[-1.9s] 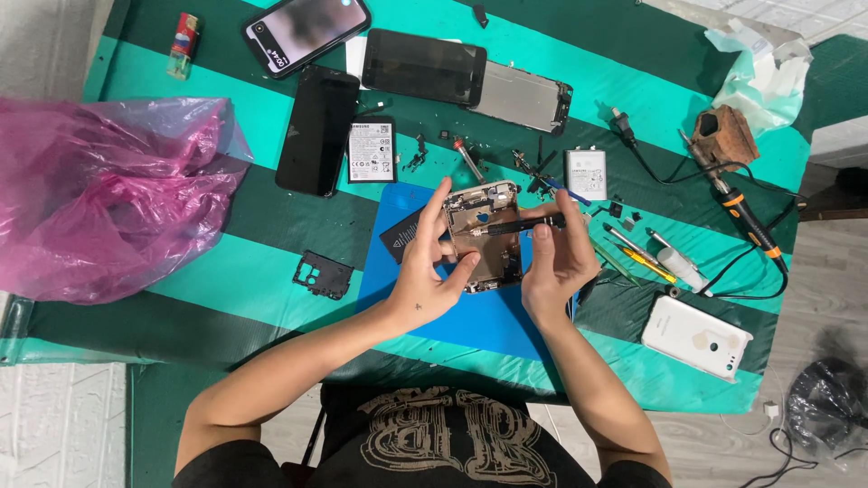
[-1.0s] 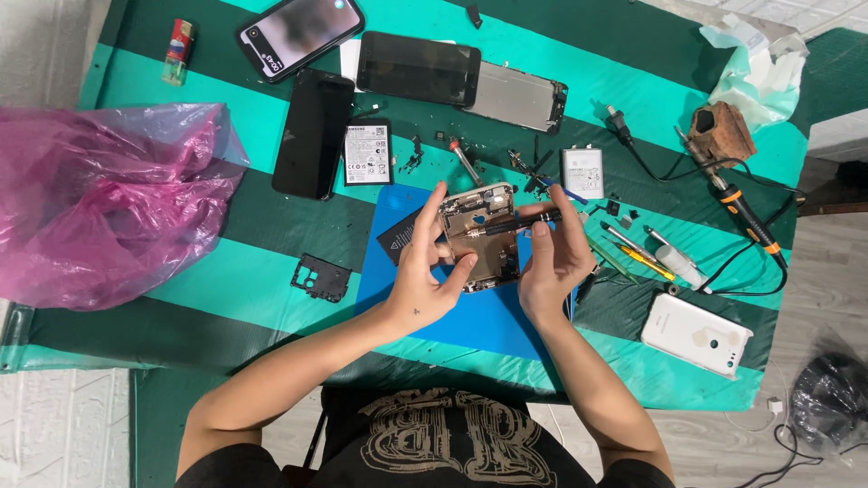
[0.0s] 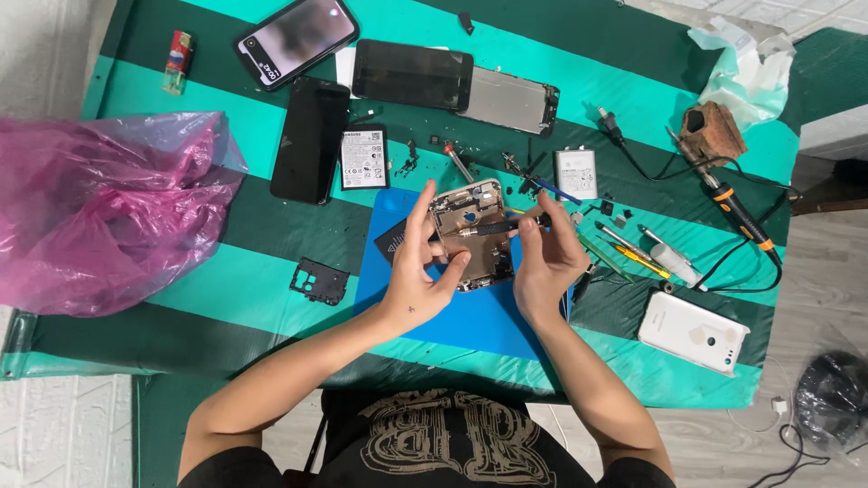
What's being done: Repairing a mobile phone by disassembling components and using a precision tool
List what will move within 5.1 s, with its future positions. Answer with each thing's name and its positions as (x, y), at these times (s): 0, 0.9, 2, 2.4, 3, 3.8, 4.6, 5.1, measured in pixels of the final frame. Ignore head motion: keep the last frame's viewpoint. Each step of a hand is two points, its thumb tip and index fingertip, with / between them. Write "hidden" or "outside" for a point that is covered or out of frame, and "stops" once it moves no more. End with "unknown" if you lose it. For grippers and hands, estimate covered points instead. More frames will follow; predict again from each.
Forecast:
left hand: (460, 256)/(427, 186) (465, 258)/(429, 185) (461, 260)/(435, 186) (462, 254)/(430, 178) (462, 255)/(432, 179) (462, 256)/(432, 182) (461, 252)/(432, 184) (453, 240)/(430, 183)

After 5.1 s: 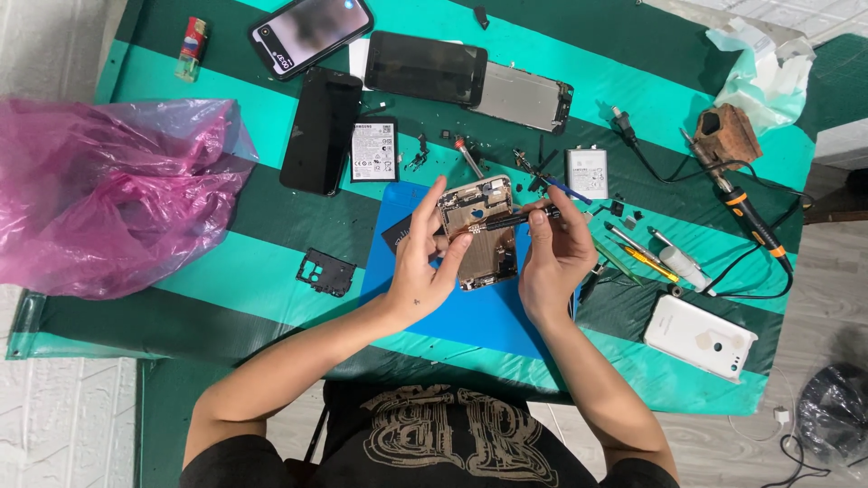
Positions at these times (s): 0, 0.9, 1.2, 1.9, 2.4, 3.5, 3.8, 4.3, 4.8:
opened gold phone housing: (480, 233) (479, 235) (477, 235) (476, 237) (461, 238) (450, 230) (449, 234) stops
left hand: (462, 235)/(442, 177) (461, 234)/(439, 174) (461, 236)/(440, 177) (463, 232)/(439, 171) (456, 225)/(430, 165) (451, 218)/(448, 198) (440, 215)/(449, 205) (440, 213)/(444, 210) (441, 217)/(444, 215)
right hand: (536, 214)/(552, 190) (534, 215)/(552, 190) (535, 215)/(551, 192) (532, 213)/(547, 186) (506, 209)/(508, 209) (516, 214)/(504, 208) (513, 217)/(499, 211) (510, 219)/(497, 215) (507, 226)/(493, 222)

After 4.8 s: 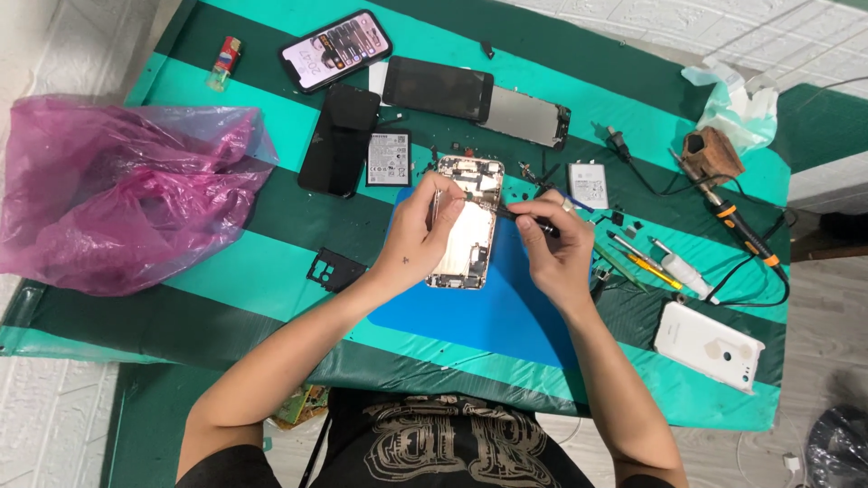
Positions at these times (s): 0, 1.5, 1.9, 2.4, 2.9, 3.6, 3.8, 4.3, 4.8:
opened gold phone housing: (464, 224) (462, 229) (464, 231) (456, 228) (461, 225) (470, 226) (475, 224) (484, 229) (483, 231)
black precision screwdriver: (518, 217) (508, 237) (513, 235) (524, 228) (536, 221) (532, 224) (522, 225) (515, 230) (513, 231)
left hand: (459, 203)/(461, 202) (459, 219)/(466, 224) (462, 221)/(469, 227) (461, 213)/(476, 205) (465, 219)/(455, 147) (470, 221)/(463, 144) (469, 214)/(460, 135) (478, 231)/(473, 151) (476, 222)/(469, 142)
right hand: (522, 212)/(510, 207) (506, 234)/(498, 245) (509, 231)/(502, 230) (515, 220)/(508, 221) (528, 219)/(522, 213) (521, 221)/(516, 213) (512, 225)/(514, 213) (503, 231)/(501, 222) (503, 233)/(496, 227)

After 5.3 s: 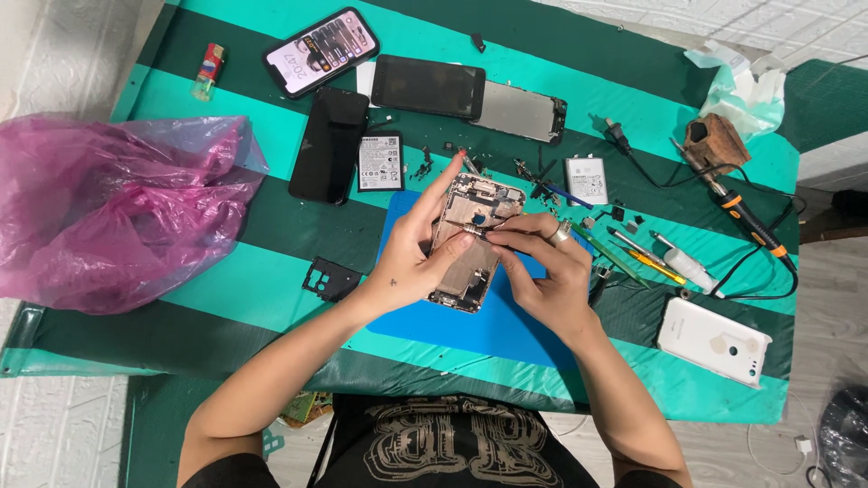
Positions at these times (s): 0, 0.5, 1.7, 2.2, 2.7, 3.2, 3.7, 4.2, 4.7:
black precision screwdriver: (505, 239) (504, 239) (499, 240) (498, 241) (500, 250) (507, 258) (506, 258) stops
left hand: (472, 236)/(460, 156) (473, 239)/(460, 156) (476, 257)/(462, 174) (479, 264)/(461, 178) (479, 276)/(461, 187) (479, 281)/(455, 190) (481, 280)/(452, 185) stops
right hand: (495, 241)/(489, 236) (495, 239)/(488, 236) (489, 246)/(500, 230) (487, 248)/(500, 230) (487, 254)/(496, 238) (498, 261)/(517, 248) (499, 261)/(522, 246) (499, 257)/(519, 242) (496, 256)/(517, 238)

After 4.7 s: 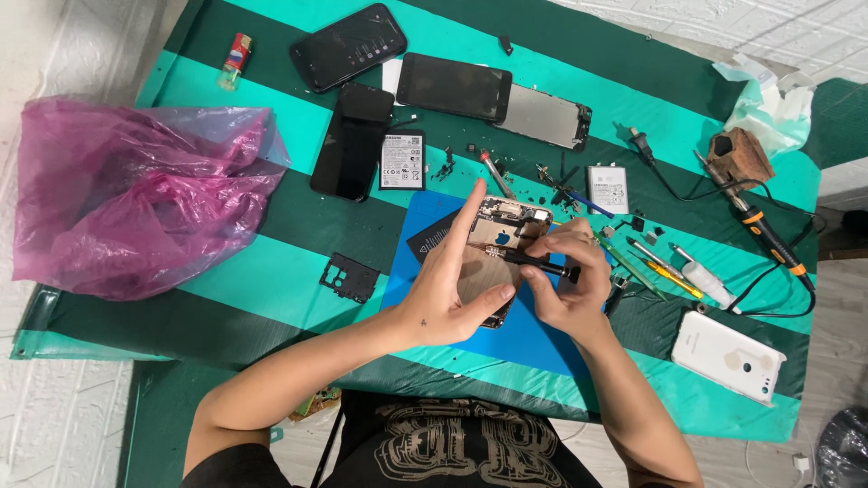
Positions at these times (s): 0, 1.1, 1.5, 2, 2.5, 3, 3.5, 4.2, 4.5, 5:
left hand: (510, 287)/(480, 184) (516, 296)/(484, 187) (515, 295)/(482, 185) (516, 300)/(484, 190) (520, 302)/(487, 188) (508, 294)/(480, 187) (503, 287)/(477, 176) (505, 290)/(475, 181) (507, 295)/(475, 187) (509, 298)/(477, 189)
right hand: (521, 262)/(544, 245) (508, 265)/(546, 247) (517, 261)/(537, 251) (505, 278)/(536, 260) (515, 268)/(536, 258) (516, 267)/(530, 260) (517, 267)/(539, 264) (520, 258)/(518, 249) (513, 264)/(517, 252) (508, 264)/(522, 238)

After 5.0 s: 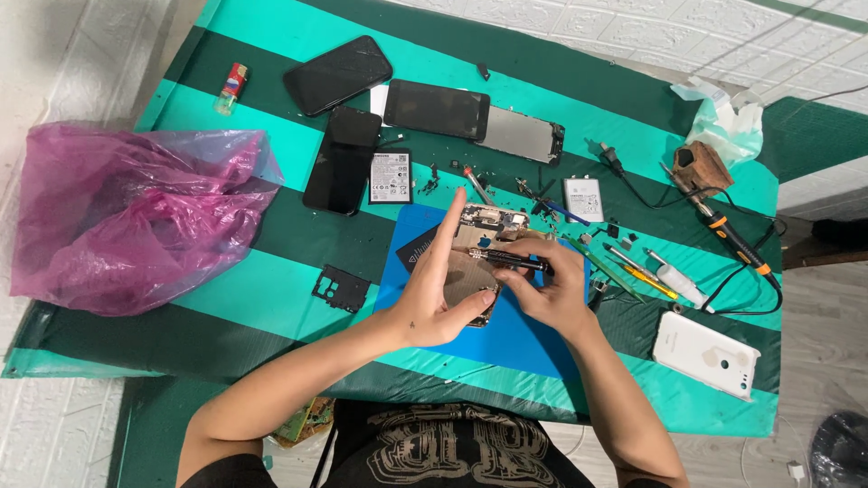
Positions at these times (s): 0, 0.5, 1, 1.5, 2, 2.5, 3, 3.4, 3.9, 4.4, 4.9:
right hand: (490, 263)/(502, 239) (492, 260)/(502, 251) (494, 266)/(507, 253) (496, 263)/(506, 244) (489, 262)/(504, 246) (501, 249)/(501, 241) (499, 255)/(499, 253) (489, 262)/(498, 249) (485, 269)/(509, 244) (500, 259)/(502, 255) (507, 248)/(501, 247)

